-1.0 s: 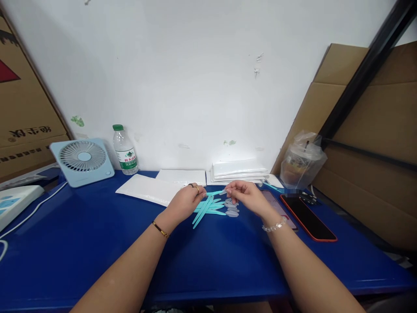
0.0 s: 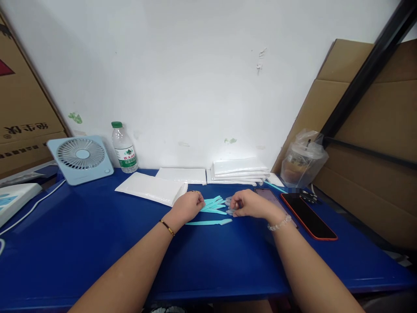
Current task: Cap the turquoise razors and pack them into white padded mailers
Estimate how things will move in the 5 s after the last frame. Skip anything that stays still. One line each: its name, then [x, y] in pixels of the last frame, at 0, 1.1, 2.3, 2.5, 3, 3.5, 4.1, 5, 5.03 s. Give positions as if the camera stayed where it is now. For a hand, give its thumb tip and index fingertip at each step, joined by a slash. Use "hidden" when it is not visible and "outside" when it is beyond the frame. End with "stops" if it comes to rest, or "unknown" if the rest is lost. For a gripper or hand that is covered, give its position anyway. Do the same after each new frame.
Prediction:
turquoise razor: [211, 200] [213, 196] [211, 220] [211, 220] [211, 220] hidden hidden hidden hidden
turquoise razor: hidden hidden hidden hidden [214, 203] [218, 218] [217, 221] hidden hidden
left hand: [203, 203]/[202, 205] [204, 196]/[204, 199] [206, 209]/[205, 205] [204, 208]/[203, 207] [203, 207]/[202, 206] [210, 217]/[208, 212] [201, 205]/[201, 206] [203, 209]/[205, 206] [203, 209]/[204, 206]
right hand: [236, 215]/[234, 212] [232, 195]/[234, 193] [233, 215]/[231, 214] [235, 209]/[232, 211] [234, 201]/[230, 203] [234, 211]/[232, 213] [231, 208]/[231, 208] [237, 201]/[236, 201] [236, 201]/[235, 201]

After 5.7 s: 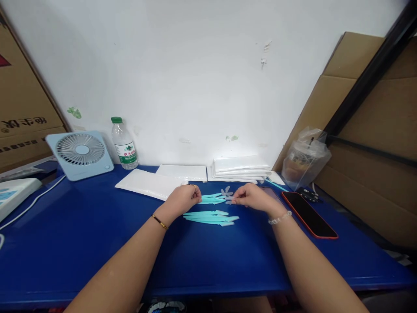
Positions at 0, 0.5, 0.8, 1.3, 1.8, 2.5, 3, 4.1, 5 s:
turquoise razor: hidden [210, 196] [210, 188] [212, 190] [215, 208] [212, 211] [212, 211] hidden hidden
left hand: [200, 199]/[199, 201] [200, 198]/[198, 200] [203, 194]/[200, 196] [207, 192]/[200, 196] [209, 206]/[204, 208] [201, 198]/[200, 201] [203, 192]/[201, 197] [203, 202]/[204, 200] [202, 199]/[200, 203]
right hand: [232, 203]/[233, 205] [230, 202]/[231, 204] [232, 191]/[230, 193] [233, 186]/[229, 185] [234, 201]/[230, 199] [233, 200]/[233, 202] [234, 199]/[233, 199] [234, 195]/[231, 192] [230, 196]/[229, 197]

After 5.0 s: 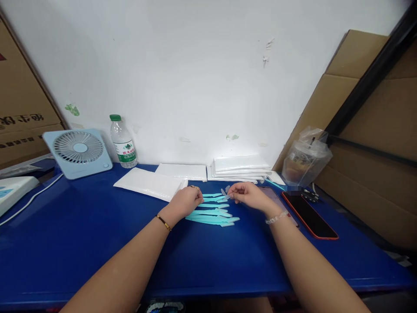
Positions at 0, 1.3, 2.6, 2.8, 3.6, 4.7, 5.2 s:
white padded mailer: [150, 183] [150, 183] [150, 183] [150, 183] [150, 183] [150, 197] [164, 201]
bunch of turquoise razors: [212, 211] [212, 211] [217, 213] [216, 215] [211, 208] [213, 196] [212, 195]
left hand: [201, 199]/[200, 203] [199, 198]/[198, 200] [219, 216]/[215, 195] [220, 234]/[216, 198] [208, 219]/[211, 196] [171, 211]/[176, 187] [180, 209]/[190, 190]
right hand: [230, 196]/[229, 197] [235, 198]/[233, 198] [226, 196]/[224, 196] [224, 202]/[222, 201] [223, 213]/[217, 209] [228, 205]/[228, 202] [230, 201]/[223, 194]

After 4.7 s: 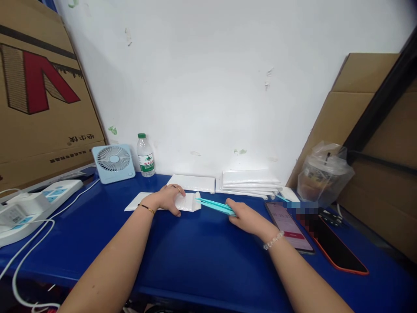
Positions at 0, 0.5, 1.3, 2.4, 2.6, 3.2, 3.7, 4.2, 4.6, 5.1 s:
white padded mailer: [163, 202] [173, 205] [167, 192] [238, 176] [232, 177] [240, 174] stops
white padded mailer: [192, 183] [192, 183] [192, 183] [192, 183] [192, 183] [187, 176] [179, 188] [186, 167] [183, 160] [164, 178]
left hand: [179, 217]/[186, 195] [187, 215]/[197, 199] [178, 185]/[182, 162] [172, 175]/[173, 174] [179, 182]/[179, 183] [181, 180]/[181, 183] [175, 171]/[186, 168] [200, 157]/[195, 150] [187, 152]/[183, 150] [152, 168]/[160, 167]
right hand: [233, 216]/[233, 213] [236, 213]/[229, 206] [181, 162]/[175, 157] [261, 166]/[266, 171] [233, 172]/[234, 165] [208, 179]/[205, 175] [212, 189]/[206, 189] [222, 192]/[214, 191] [218, 187]/[217, 196] [231, 194]/[235, 204]

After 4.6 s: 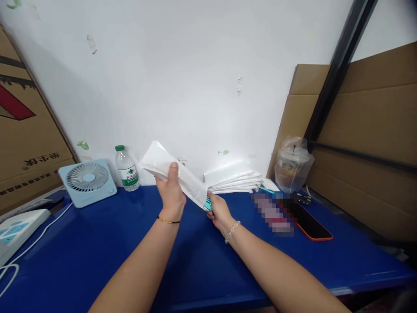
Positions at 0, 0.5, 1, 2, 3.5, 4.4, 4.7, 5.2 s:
white padded mailer: [175, 175] [154, 192] [157, 201] stops
bunch of turquoise razors: [208, 204] [208, 210] [202, 225] [211, 224] stops
left hand: [174, 163]/[170, 161] [137, 183]/[146, 180] [151, 197]/[118, 192] [205, 211]/[202, 204] [206, 209]/[205, 208] [208, 214]/[208, 208] [212, 213]/[211, 210] [209, 211]/[208, 214]
right hand: [208, 191]/[208, 199] [221, 194]/[226, 203] [213, 206]/[217, 214] [218, 200]/[220, 203] [219, 215]/[220, 213] [225, 227]/[223, 221] [226, 220]/[224, 222] [225, 210]/[223, 212]

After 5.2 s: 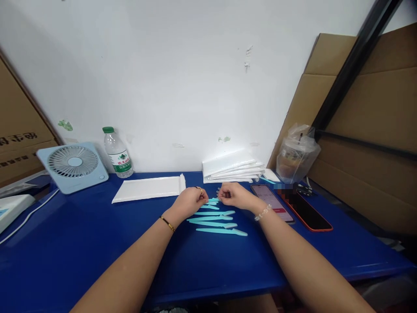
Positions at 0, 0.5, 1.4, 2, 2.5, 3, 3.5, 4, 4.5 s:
turquoise razor: [222, 231] [222, 231] [222, 231] [222, 231] [222, 231] [222, 231] [222, 231] [222, 231] [211, 229]
turquoise razor: [214, 223] [214, 223] [214, 223] [214, 223] [214, 223] [214, 223] [214, 212] [209, 199] hidden
left hand: [207, 200]/[205, 203] [206, 202]/[205, 199] [207, 205]/[207, 208] [200, 201]/[201, 202] [210, 204]/[211, 200] [206, 208]/[209, 196] [213, 214]/[212, 213] [202, 202]/[202, 203] [209, 202]/[210, 193]
right hand: [223, 200]/[221, 201] [231, 214]/[227, 210] [230, 206]/[226, 206] [225, 198]/[228, 199] [222, 213]/[223, 211] [225, 204]/[226, 205] [222, 211]/[223, 211] [226, 196]/[227, 197] [238, 227]/[233, 226]

